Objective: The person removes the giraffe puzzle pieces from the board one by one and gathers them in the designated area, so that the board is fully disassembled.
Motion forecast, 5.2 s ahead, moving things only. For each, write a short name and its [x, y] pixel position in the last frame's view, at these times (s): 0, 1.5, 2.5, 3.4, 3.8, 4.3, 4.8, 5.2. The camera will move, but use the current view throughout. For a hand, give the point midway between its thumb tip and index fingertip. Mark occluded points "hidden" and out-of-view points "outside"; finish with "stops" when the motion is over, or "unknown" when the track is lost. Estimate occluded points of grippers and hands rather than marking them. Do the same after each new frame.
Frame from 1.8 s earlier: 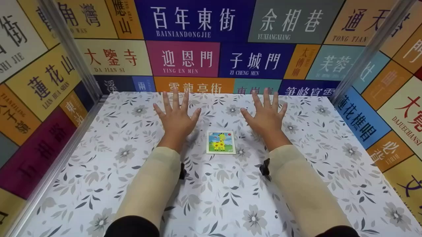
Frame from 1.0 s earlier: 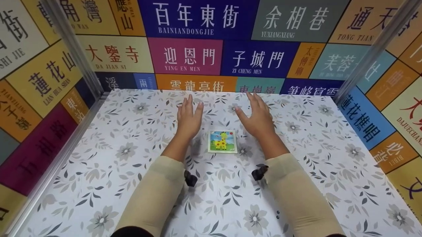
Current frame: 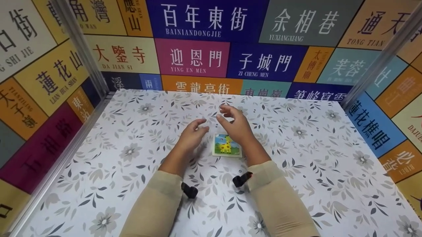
left hand: [212, 120] [219, 148] stops
right hand: [223, 108] [222, 136] [222, 137] [223, 138] [223, 137] [224, 135] [223, 134] [228, 128]

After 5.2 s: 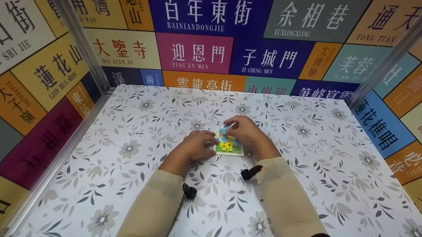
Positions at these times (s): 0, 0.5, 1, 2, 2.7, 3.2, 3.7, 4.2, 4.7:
light blue sky corner puzzle piece: [224, 130] [243, 125] [248, 130] hidden hidden hidden hidden hidden [248, 131]
giraffe head puzzle piece: hidden [229, 136] [229, 136] [229, 136] [227, 137] [227, 136] [228, 135] [236, 128] [258, 125]
right hand: [230, 126] [249, 122] [254, 125] [235, 129] [228, 135] [228, 135] [231, 133] [239, 125] [263, 122]

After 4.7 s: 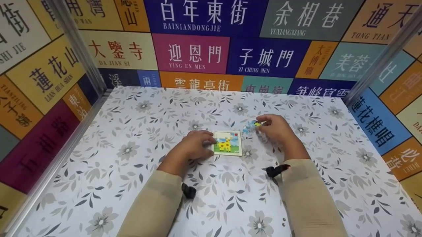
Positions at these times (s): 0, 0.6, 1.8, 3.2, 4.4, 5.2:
blue corner puzzle piece with red logo: [235, 135] [235, 135] hidden [235, 137] [262, 126] [269, 131]
right hand: [261, 122] [264, 125] [235, 129] [237, 135] [267, 120] [275, 127]

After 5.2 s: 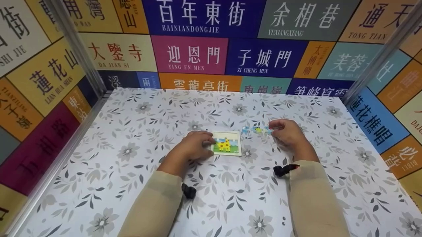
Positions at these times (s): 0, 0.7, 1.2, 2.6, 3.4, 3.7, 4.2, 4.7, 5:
blue and green puzzle piece with giraffe tail: [218, 143] [218, 143] [218, 143] [218, 142] [241, 133] [246, 135] [246, 137] hidden hidden
right hand: [274, 126] [261, 124] [230, 129] [222, 139] [245, 129] [251, 132] [252, 134] [248, 130] [238, 130]

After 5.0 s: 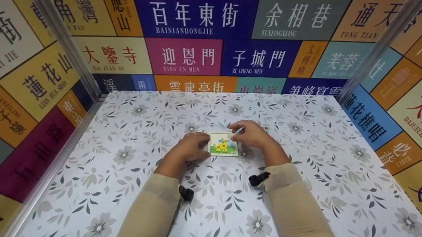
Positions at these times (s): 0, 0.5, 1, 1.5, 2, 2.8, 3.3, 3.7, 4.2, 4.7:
yellow giraffe body puzzle piece: [223, 144] [223, 144] [223, 143] [222, 142] [222, 141] [251, 135] [254, 138] stops
right hand: [234, 130] [225, 137] [226, 140] [226, 140] [226, 137] [257, 128] [260, 134] [258, 131] [240, 134] [236, 140]

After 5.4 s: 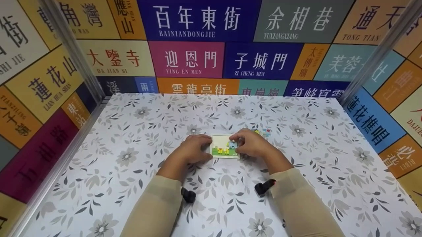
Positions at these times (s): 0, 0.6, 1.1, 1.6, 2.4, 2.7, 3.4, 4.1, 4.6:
blue and green edge puzzle piece: [233, 145] [232, 144] [240, 140] [272, 130] [268, 138] stops
right hand: [237, 142] [237, 138] [247, 130] [273, 125] [274, 131] [274, 130] [234, 131] [220, 142] [222, 149]

